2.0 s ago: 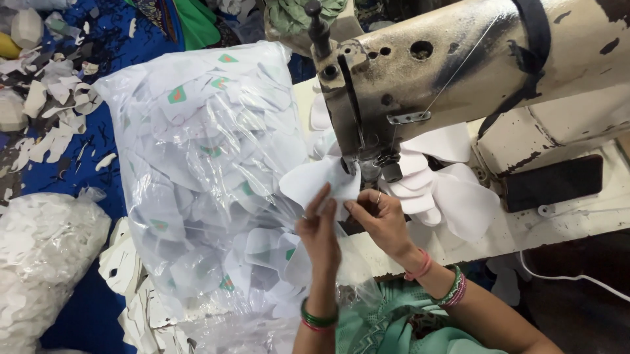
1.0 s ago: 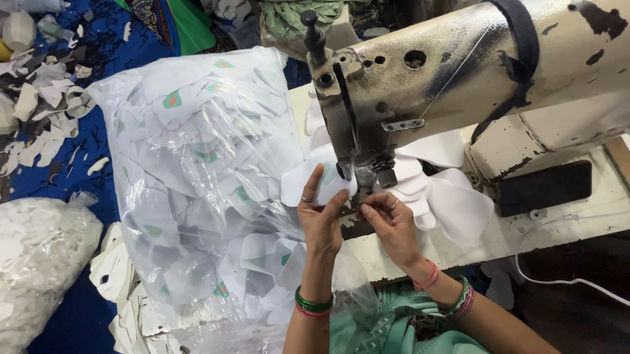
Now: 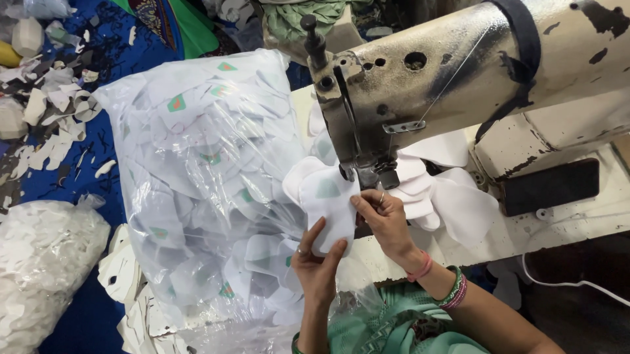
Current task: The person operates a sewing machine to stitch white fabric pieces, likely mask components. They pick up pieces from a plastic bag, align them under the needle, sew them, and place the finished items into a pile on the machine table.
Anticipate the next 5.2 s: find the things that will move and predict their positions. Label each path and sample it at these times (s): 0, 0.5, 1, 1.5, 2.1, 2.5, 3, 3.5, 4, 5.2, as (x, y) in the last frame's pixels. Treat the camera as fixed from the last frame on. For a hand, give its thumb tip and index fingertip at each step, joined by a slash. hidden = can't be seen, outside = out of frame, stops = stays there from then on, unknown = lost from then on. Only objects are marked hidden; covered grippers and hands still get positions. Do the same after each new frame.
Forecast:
layered white fabric piece with faint green logo: (329, 208) (332, 199) (330, 193) (325, 187) stops
plain white fabric piece: (440, 148) (440, 148) (440, 148) (438, 148) (390, 209) (399, 248) (386, 266) (364, 270) (383, 289) (382, 240)
thin white fabric piece with green and orange logo: hidden hidden hidden hidden hidden (296, 274) (288, 259) (374, 281) (372, 269) (386, 263)
left hand: (339, 241)/(321, 220) (358, 230)/(341, 201) (355, 221)/(340, 191) (310, 238)/(308, 229) (396, 233)/(389, 215) (367, 273)/(370, 264) (295, 268)/(289, 253) (348, 277)/(348, 261) (338, 258)/(348, 234) (387, 266)/(382, 236)
right hand: (355, 199)/(350, 202) (405, 178)/(401, 172) (596, 168)/(621, 151) (439, 164)/(442, 143) (393, 247)/(389, 236) (419, 243)/(416, 237) (408, 256)/(404, 244) (417, 246)/(387, 255) (397, 259)/(387, 255) (403, 262)/(398, 210)

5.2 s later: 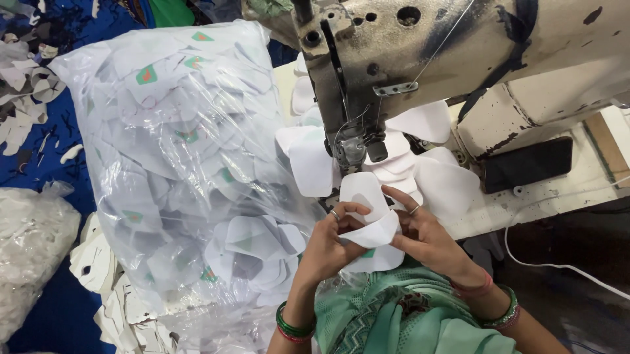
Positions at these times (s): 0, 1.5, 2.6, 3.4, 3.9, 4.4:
plain white fabric piece: (368, 216) (346, 228) (364, 246) (366, 274) (383, 223) (364, 218)
thin white fabric piece with green and orange logo: (372, 241) (352, 240) (378, 264) (393, 249) (349, 214) (366, 220)
left hand: (373, 244)/(367, 214) (350, 223)/(344, 216) (347, 237)/(358, 214) (383, 272)/(382, 223) (324, 211)/(319, 200) (363, 215)/(338, 175)
right hand: (389, 239)/(383, 188) (387, 256)/(385, 198) (405, 267)/(385, 240) (410, 262)/(393, 236) (409, 220)/(398, 208) (402, 226)/(391, 187)

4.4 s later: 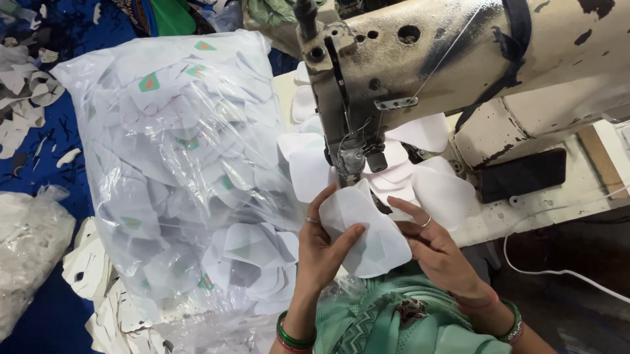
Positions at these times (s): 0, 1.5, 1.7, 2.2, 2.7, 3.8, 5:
plain white fabric piece: (364, 232) (342, 255) (344, 259) (345, 246) (337, 213) (317, 179) (309, 164)
thin white fabric piece with green and orange logo: (365, 234) (344, 258) (346, 262) (346, 250) (338, 215) (317, 179) (309, 164)
left hand: (363, 229)/(338, 188) (356, 259)/(353, 249) (356, 263)/(353, 253) (356, 247)/(353, 238) (343, 208)/(341, 202) (333, 194)/(321, 176) (327, 186)/(311, 163)
right hand: (402, 241)/(391, 201) (388, 282)/(373, 260) (390, 281)/(371, 264) (389, 273)/(372, 256) (374, 236)/(362, 222) (392, 195)/(385, 167) (401, 230)/(393, 219)

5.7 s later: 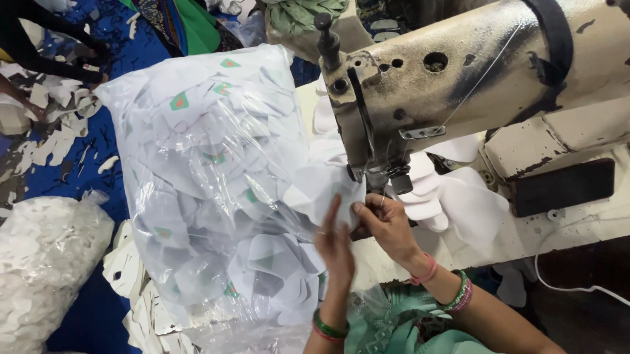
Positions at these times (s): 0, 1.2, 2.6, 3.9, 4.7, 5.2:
plain white fabric piece: (327, 194) (313, 187) (331, 192) (330, 176) stops
thin white fabric piece with green and orange logo: (327, 194) (313, 187) (331, 192) (330, 176) stops
plain white fabric piece: (454, 148) (454, 148) (454, 148) (418, 213) (388, 247) (374, 267)
thin white fabric piece with green and orange logo: hidden hidden hidden (253, 281) (253, 281) (230, 283)
left hand: (344, 219)/(330, 196) (345, 200)/(322, 171) (349, 229)/(337, 190) (411, 261)/(382, 217) (264, 293)/(263, 282) (254, 283)/(261, 251)
right hand: (358, 206)/(353, 211) (372, 208)/(366, 211) (565, 147)/(564, 131) (438, 200)/(437, 196) (403, 260)/(399, 245) (393, 279)/(389, 265)

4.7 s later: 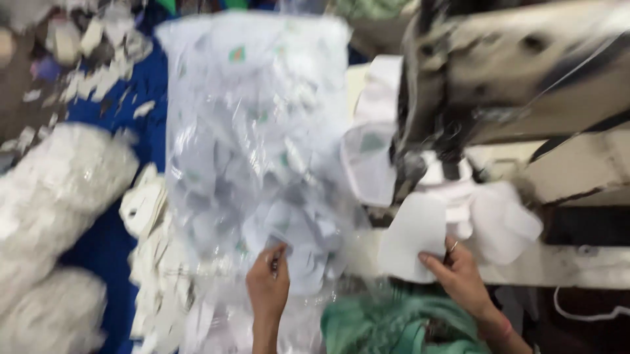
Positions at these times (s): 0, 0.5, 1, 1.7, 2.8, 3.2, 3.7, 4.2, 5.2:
plain white fabric piece: (413, 238) (393, 255) (427, 236) (430, 215) (398, 233) (401, 252) (396, 245) (380, 180) (375, 162)
thin white fabric piece with green and orange logo: (281, 226) (266, 228) (393, 225) (447, 225) (418, 239) (415, 254) (407, 247) (387, 177) (385, 157)
left hand: (281, 254)/(283, 245) (276, 242)/(288, 214) (379, 224)/(357, 197) (435, 271)/(417, 209) (396, 233)/(391, 223) (398, 235)/(392, 222) (399, 225)/(392, 217) (380, 163)/(377, 157) (388, 186)/(378, 166)
right hand: (423, 255)/(421, 241) (408, 272)/(406, 258) (428, 256)/(440, 223) (446, 249)/(444, 228) (438, 264)/(449, 237) (443, 267)/(450, 234) (433, 275)/(424, 250) (407, 207)/(402, 181) outside

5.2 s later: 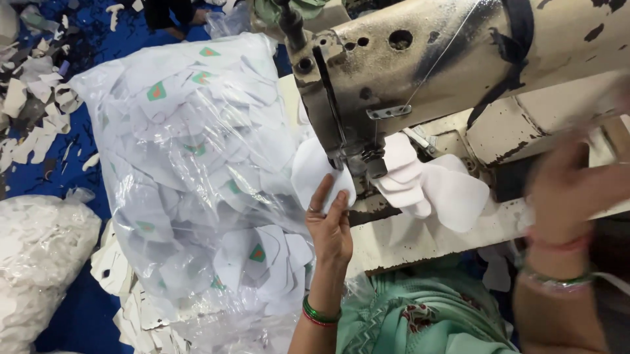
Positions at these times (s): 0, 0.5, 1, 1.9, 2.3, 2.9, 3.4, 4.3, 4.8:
plain white fabric piece: (321, 177) (326, 176) (319, 173) (321, 183) (322, 177) (315, 176) (312, 187) (324, 189) (326, 181)
thin white fabric piece with green and orange logo: (321, 177) (326, 176) (319, 173) (321, 183) (322, 177) (315, 176) (312, 187) (324, 189) (326, 181)
left hand: (342, 196)/(330, 178) (345, 199)/(332, 175) (338, 185)/(324, 164) (334, 204)/(324, 183) (341, 199)/(327, 174) (337, 185)/(319, 163) (304, 210)/(291, 197) (344, 216)/(328, 186) (348, 205)/(332, 173)
right hand: (582, 141)/(607, 116) (603, 139)/(607, 131) (427, 229)/(425, 217) (349, 191)/(348, 192) (352, 192)/(352, 185) (360, 197)/(359, 191) (344, 192)/(338, 197) (420, 168)/(414, 161) (586, 148)/(616, 133)

